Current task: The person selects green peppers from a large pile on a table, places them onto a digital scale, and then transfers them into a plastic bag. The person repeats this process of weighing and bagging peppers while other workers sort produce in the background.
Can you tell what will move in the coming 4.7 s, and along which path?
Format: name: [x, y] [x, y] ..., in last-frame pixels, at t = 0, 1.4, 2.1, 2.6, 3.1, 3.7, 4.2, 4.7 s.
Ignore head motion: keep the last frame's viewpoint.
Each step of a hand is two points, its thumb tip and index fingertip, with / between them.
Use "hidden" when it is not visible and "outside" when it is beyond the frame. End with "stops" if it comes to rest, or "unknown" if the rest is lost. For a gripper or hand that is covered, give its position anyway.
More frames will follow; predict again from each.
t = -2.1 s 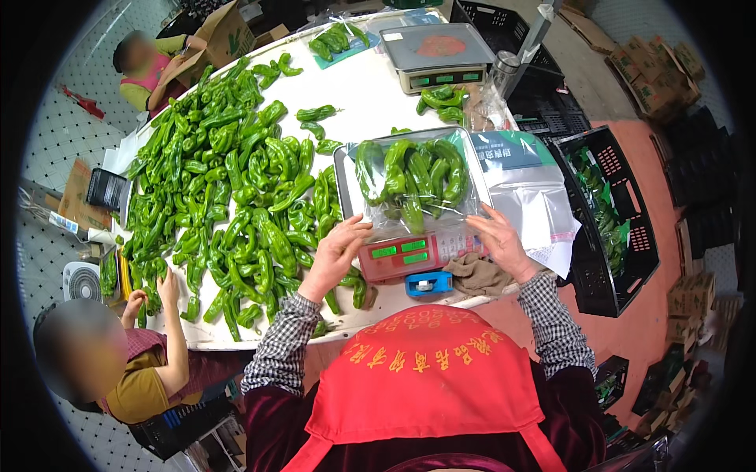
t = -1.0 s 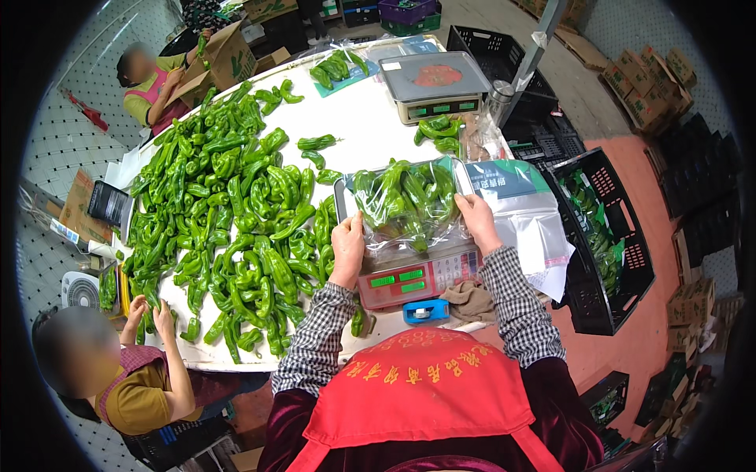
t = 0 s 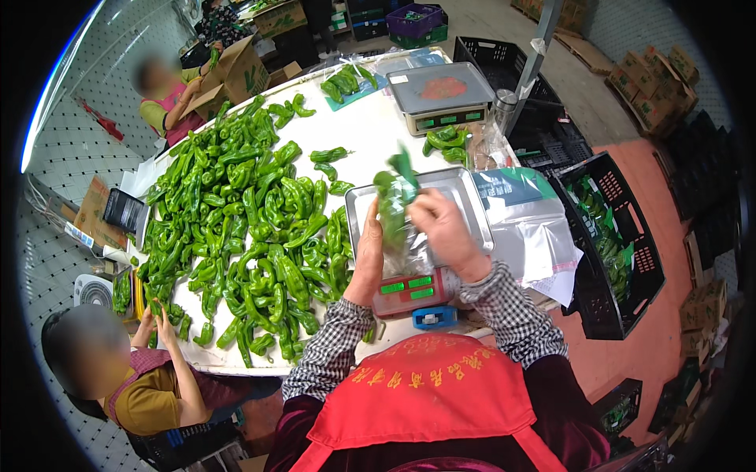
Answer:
filled bag of green peppers: [399, 212] [490, 246] [614, 250] [612, 248] [606, 234] [606, 234] hidden hidden
left hand: [370, 219]/[379, 204] [432, 234]/[455, 246] [479, 255]/[490, 268] [456, 266]/[469, 275] [460, 279]/[472, 288] [472, 286]/[480, 293] [389, 325]/[391, 322] [348, 321]/[325, 299]
right hand: [410, 209]/[409, 216] [529, 265]/[518, 250] [621, 268]/[619, 274] [615, 270]/[615, 270] [594, 257]/[591, 257] [597, 253]/[601, 251] [491, 239]/[483, 234] [352, 313]/[328, 295]

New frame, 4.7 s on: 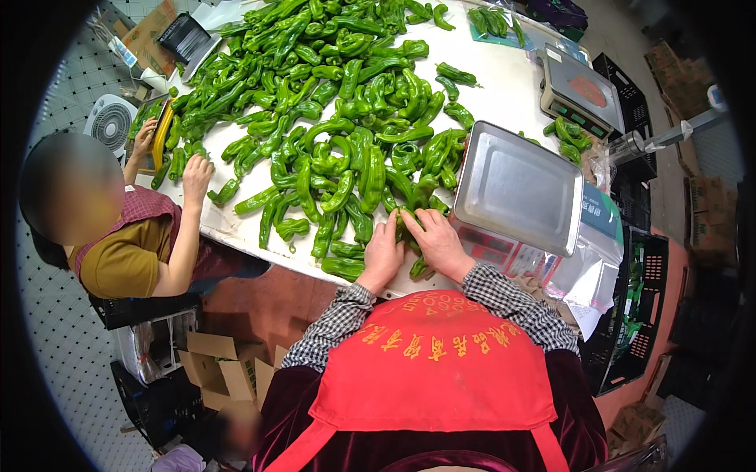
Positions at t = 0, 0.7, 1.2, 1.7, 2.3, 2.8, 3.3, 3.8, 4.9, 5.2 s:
short curled green pepper: [408, 227] [517, 174] [505, 168] [505, 168] [505, 168] [505, 168] hidden hidden hidden hidden
bunch of green peppers: hidden hidden [379, 186] [382, 181] [382, 185] [379, 188] [475, 167] [521, 185] [507, 186] [507, 186]
left hand: [402, 243]/[393, 211] [431, 206]/[422, 187] [387, 197]/[380, 189] [389, 191]/[376, 178] [389, 197]/[379, 180] [373, 188]/[375, 181] [462, 164]/[463, 157] [492, 196]/[482, 162] [387, 262]/[387, 253] [349, 274]/[350, 271]
right hand: [418, 239]/[408, 210] [523, 183]/[531, 167] [442, 160]/[439, 154] [449, 160]/[449, 157] [432, 154]/[437, 151] [394, 168]/[395, 168] [494, 167]/[497, 152] [551, 206]/[561, 187] [552, 181]/[564, 161] [492, 157]/[493, 140]

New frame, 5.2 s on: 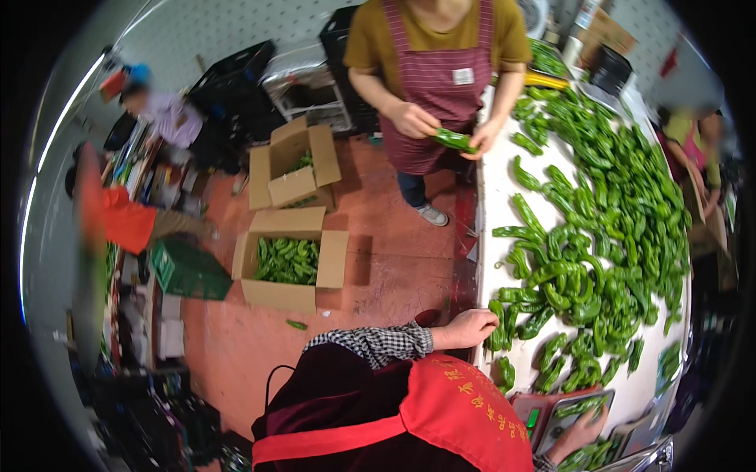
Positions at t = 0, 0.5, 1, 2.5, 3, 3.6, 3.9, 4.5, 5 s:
left hand: [494, 328]/[494, 327] [448, 304]/[446, 304] [438, 309]/[436, 309] [478, 332]/[479, 330] [491, 348]/[490, 346] [475, 337]/[474, 336] [471, 337]/[468, 337] [465, 338]/[463, 336] [460, 337]/[458, 336]
right hand: [591, 411]/[602, 407] [524, 328]/[533, 319] [533, 322]/[537, 320] [590, 394]/[594, 383] [572, 451]/[585, 455] [592, 414]/[599, 415] [583, 389]/[589, 384] [493, 367]/[509, 342] [496, 357]/[516, 334]

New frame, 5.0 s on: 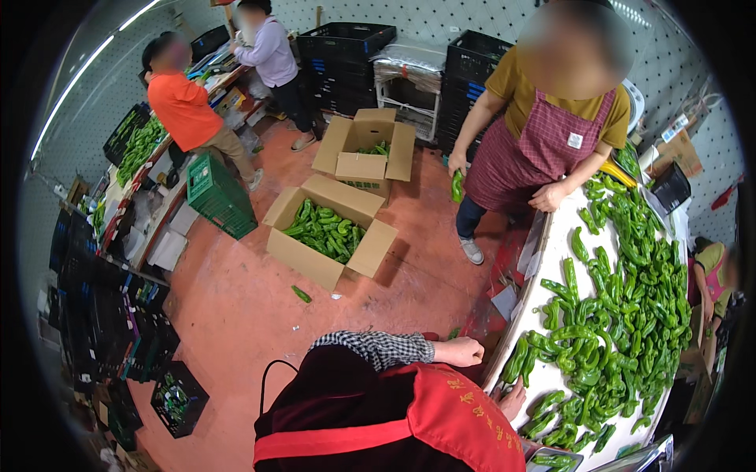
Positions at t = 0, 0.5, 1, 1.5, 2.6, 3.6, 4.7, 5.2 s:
bent green pepper: hidden hidden hidden [515, 403] [508, 407] [543, 444] hidden hidden
left hand: [479, 361]/[476, 360] [471, 352]/[468, 352] [472, 353]/[469, 351] [474, 355]/[471, 353] [534, 348]/[538, 352] [536, 402]/[527, 404] [511, 420]/[503, 421] [504, 421]/[496, 421]
right hand: [497, 392]/[523, 376] [501, 388]/[518, 381] [514, 385]/[513, 387] [528, 390]/[517, 397] [520, 393]/[510, 394] [531, 450]/[544, 450] outside outside

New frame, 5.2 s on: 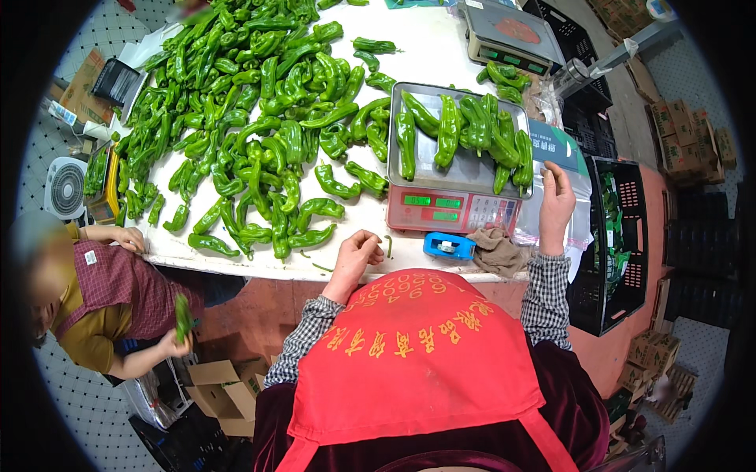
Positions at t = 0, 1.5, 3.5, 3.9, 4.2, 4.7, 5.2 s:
clear plastic bag with teal header: [555, 179] [550, 189] [324, 163] [349, 181] [328, 192] [319, 187] [339, 192]
left hand: [375, 237]/[380, 243] [387, 246]/[387, 246] [302, 224]/[263, 206] [323, 229]/[313, 211] [309, 215]/[300, 210] [312, 220]/[317, 220] [347, 243]/[343, 224]
right hand: [548, 173]/[547, 165] [533, 211]/[534, 212] [323, 215]/[314, 211] [334, 247]/[328, 242] [346, 260]/[326, 252] [349, 236]/[325, 212] [374, 200]/[364, 178]

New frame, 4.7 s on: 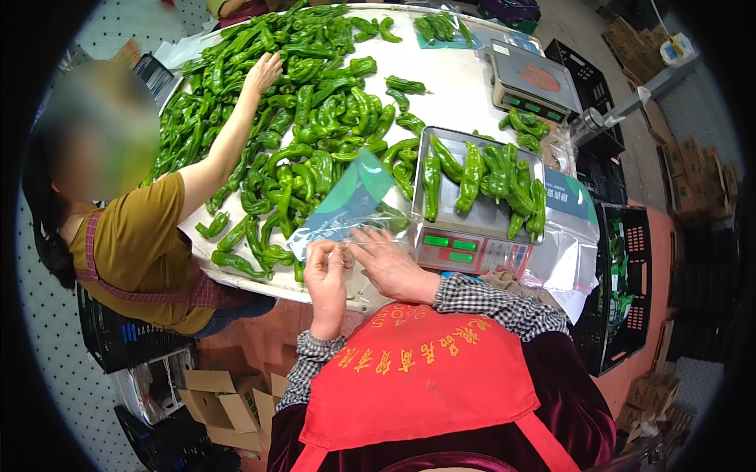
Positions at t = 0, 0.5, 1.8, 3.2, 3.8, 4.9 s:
clear plastic bag with teal header: [348, 218] [366, 225] [366, 221] [355, 238] [364, 238] [363, 236]
handful of green peppers: [534, 209] [534, 209] [547, 178] [354, 227] [373, 217] [370, 216]
long green pepper: hidden hidden hidden [523, 190] [523, 190] [508, 177]
left hand: [340, 249]/[344, 250] [368, 274]/[367, 255] [363, 248]/[362, 248] [427, 268]/[436, 256] [354, 230]/[371, 226] [371, 230]/[386, 228]
right hand: [371, 268]/[351, 242] [398, 236]/[390, 214] [549, 210]/[547, 166] [375, 244]/[355, 221] [443, 217]/[444, 194] [507, 196]/[520, 172]

